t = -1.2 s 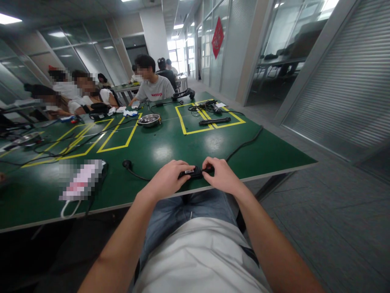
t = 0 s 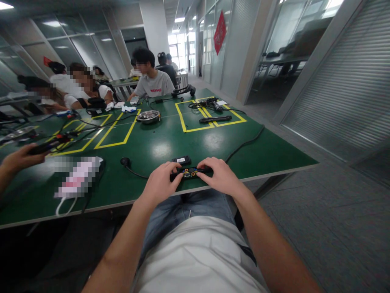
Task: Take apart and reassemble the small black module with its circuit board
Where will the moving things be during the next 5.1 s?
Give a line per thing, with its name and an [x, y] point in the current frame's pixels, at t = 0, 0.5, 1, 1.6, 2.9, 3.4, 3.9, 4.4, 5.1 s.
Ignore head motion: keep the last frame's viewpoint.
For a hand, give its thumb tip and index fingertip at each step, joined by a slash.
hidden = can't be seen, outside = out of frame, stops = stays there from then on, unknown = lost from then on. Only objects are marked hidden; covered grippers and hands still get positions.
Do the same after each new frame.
left hand: [180, 172]/[181, 168] [184, 174]/[185, 168] [176, 170]/[182, 166] [177, 165]/[180, 158] [181, 164]/[182, 162] [184, 173]/[184, 168] [176, 167]/[181, 156] [181, 163]/[186, 156] [179, 164]/[181, 157]
right hand: [198, 173]/[197, 171] [197, 173]/[195, 169] [204, 167]/[198, 165] [204, 167]/[198, 166] [196, 172]/[197, 169] [195, 173]/[194, 168] [203, 164]/[199, 165] stops

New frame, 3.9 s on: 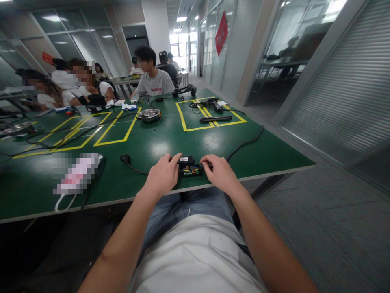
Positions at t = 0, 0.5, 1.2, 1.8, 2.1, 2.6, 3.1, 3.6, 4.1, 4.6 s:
black module cover with white label: [185, 160] [186, 157] [185, 160] [182, 159] [182, 159] [182, 159] [184, 158] [184, 159] [192, 167] [182, 159]
left hand: [176, 166]/[181, 155] [181, 162]/[186, 155] [179, 163]/[181, 156] [183, 166]/[177, 170] [179, 162]/[176, 169] [181, 164]/[177, 166] [179, 159]/[181, 157] [183, 159]/[186, 154] [189, 171]/[195, 165] [178, 159]/[177, 158]

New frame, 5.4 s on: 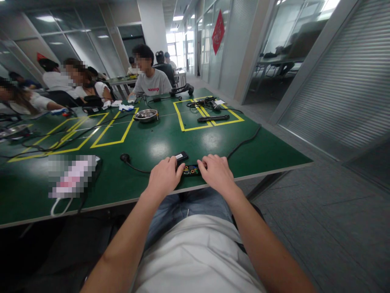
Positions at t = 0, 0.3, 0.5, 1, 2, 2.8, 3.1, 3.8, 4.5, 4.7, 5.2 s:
black module cover with white label: [180, 157] [179, 157] [179, 157] [191, 168] [181, 159] [180, 157] [180, 158] [190, 168] [180, 160] stops
left hand: [182, 165]/[177, 168] [180, 160]/[173, 162] [179, 158]/[178, 153] [189, 173]/[194, 164] [180, 160]/[180, 156] [182, 165]/[175, 170] [178, 157]/[177, 151] [189, 174]/[195, 166] [178, 163]/[175, 168] stops

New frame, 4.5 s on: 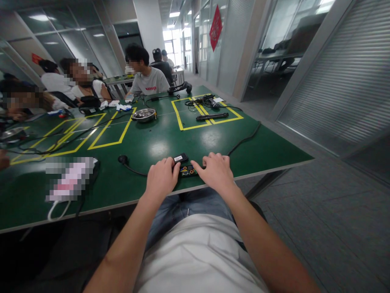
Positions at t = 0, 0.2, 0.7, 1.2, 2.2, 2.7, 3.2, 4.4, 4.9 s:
left hand: [177, 163]/[174, 168] [179, 164]/[174, 172] [179, 163]/[172, 170] [177, 157]/[178, 154] [181, 162]/[181, 158] [177, 160]/[176, 162] [178, 163]/[172, 162] [183, 160]/[183, 156] [183, 160]/[182, 155]
right hand: [192, 162]/[202, 169] [192, 161]/[203, 169] [196, 160]/[203, 168] [201, 157]/[203, 165] [203, 159]/[202, 165] [192, 162]/[202, 170] [194, 159]/[202, 168] [209, 167]/[202, 172] unknown

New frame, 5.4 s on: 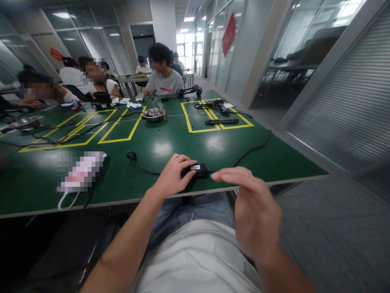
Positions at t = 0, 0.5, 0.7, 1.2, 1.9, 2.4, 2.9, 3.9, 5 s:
black module cover with white label: [196, 169] [196, 168] [189, 162] [188, 160] [188, 160] [188, 157] [195, 169] [194, 167] [187, 162]
left hand: [195, 170]/[198, 164] [193, 169]/[196, 164] [188, 163]/[190, 159] [188, 166]/[181, 172] [184, 163]/[179, 163] [187, 162]/[192, 157] [192, 173]/[198, 169] [189, 169]/[192, 161] [186, 164]/[177, 169]
right hand: [232, 188]/[215, 181] [211, 173]/[207, 171] [207, 170]/[206, 172] [196, 167]/[206, 174] [204, 162]/[208, 170] [209, 165]/[206, 169] [208, 165]/[205, 169] [207, 165]/[205, 170] [203, 163]/[207, 172]

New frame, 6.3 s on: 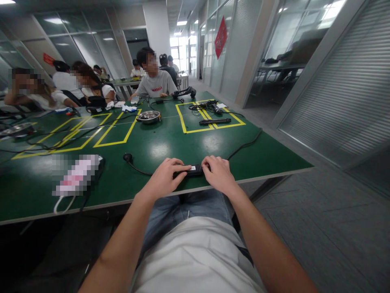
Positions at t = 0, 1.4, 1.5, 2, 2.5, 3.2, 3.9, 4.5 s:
black module cover with white label: [192, 169] [184, 161] [184, 162] [184, 161] [184, 161] [183, 161] [185, 158] [192, 169]
left hand: [187, 173]/[194, 168] [178, 164]/[178, 163] [178, 164]/[179, 165] [182, 167]/[175, 172] [182, 167]/[175, 173] [182, 162]/[184, 160] [183, 163]/[188, 158] [192, 173]/[197, 170]

